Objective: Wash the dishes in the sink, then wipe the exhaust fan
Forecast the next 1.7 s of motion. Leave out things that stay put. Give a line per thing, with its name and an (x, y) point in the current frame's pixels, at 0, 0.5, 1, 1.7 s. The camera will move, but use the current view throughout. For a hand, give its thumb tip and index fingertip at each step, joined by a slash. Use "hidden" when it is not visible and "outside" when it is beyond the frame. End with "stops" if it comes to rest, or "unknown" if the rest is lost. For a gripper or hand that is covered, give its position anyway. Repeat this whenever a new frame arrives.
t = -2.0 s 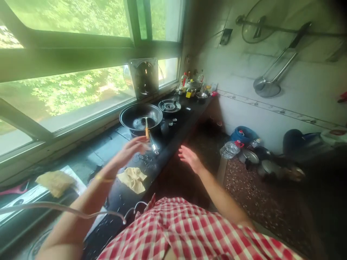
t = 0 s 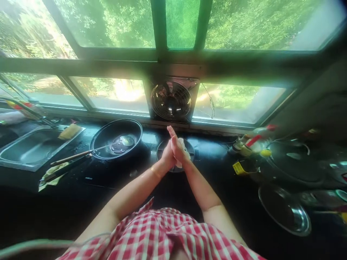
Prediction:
white paper wipe: (183, 152) (172, 108) (165, 78) hidden
right hand: (172, 136)/(165, 127) (199, 139)/(193, 134) (211, 151)/(208, 149) (207, 151)/(205, 151)

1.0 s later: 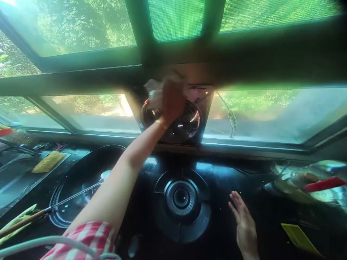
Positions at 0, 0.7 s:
right hand: (242, 204)/(233, 193) (233, 202)/(227, 193)

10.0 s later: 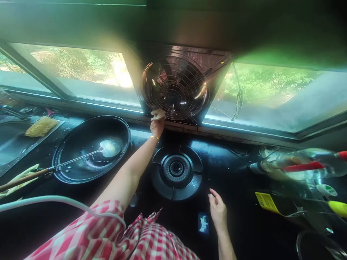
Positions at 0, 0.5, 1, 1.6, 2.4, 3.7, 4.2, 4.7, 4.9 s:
white paper wipe: (158, 114) (177, 115) (142, 88) (153, 108) (157, 105) hidden (176, 83) (206, 96) (201, 110)
left hand: (164, 118)/(163, 123) (178, 115)/(180, 117) (148, 87)/(150, 87) (155, 111)/(157, 110) (164, 109)/(167, 111) unknown
right hand: (210, 195)/(209, 191) (205, 186)/(204, 183) (207, 190)/(206, 187) (205, 189)/(204, 185) (202, 190)/(200, 186) (209, 194)/(206, 190) (213, 197)/(210, 193) stops

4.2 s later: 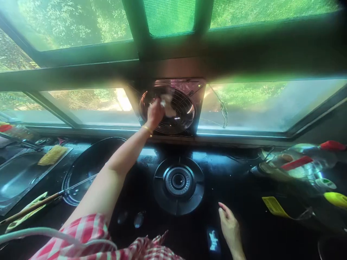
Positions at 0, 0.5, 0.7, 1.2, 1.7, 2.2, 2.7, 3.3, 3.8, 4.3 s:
white paper wipe: (168, 104) (193, 110) (192, 122) (186, 111) (177, 132) (170, 134) (169, 134) (166, 135) (174, 132) (176, 134)
left hand: (163, 105)/(164, 103) (191, 114)/(194, 110) (191, 126)/(194, 125) (181, 112)/(184, 111) (174, 133)/(177, 133) (169, 142)/(171, 132) (172, 142)/(172, 134) (170, 142)/(169, 137) (174, 139)/(173, 131) (175, 140)/(178, 130)
right hand: (220, 208)/(218, 205) (220, 208)/(218, 205) (221, 207)/(218, 203) (226, 217)/(223, 213) (223, 210)/(220, 206) (219, 207)/(217, 204) (219, 208)/(217, 204) (216, 208)/(216, 204) (216, 206)/(216, 203) (209, 204)/(209, 202)

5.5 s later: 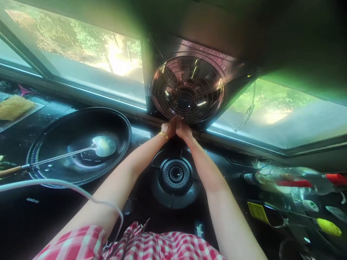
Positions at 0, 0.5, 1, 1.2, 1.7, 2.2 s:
white paper wipe: (176, 121) (175, 122) (176, 123) (178, 121) (173, 130) (173, 130)
left hand: (177, 129)/(178, 118) (171, 131)/(176, 121) (174, 131)/(176, 122) (174, 133)/(177, 122) (160, 178)/(166, 173) outside
right hand: (176, 126)/(177, 121) (175, 120)/(175, 121) (174, 122)/(177, 120) (178, 120)/(179, 120) (181, 152)/(181, 143) (146, 226)/(150, 204)

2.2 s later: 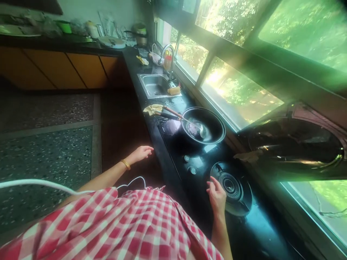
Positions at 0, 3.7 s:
left hand: (151, 152)/(154, 151) (130, 48)/(129, 47)
right hand: (211, 182)/(210, 178) (108, 39)/(114, 45)

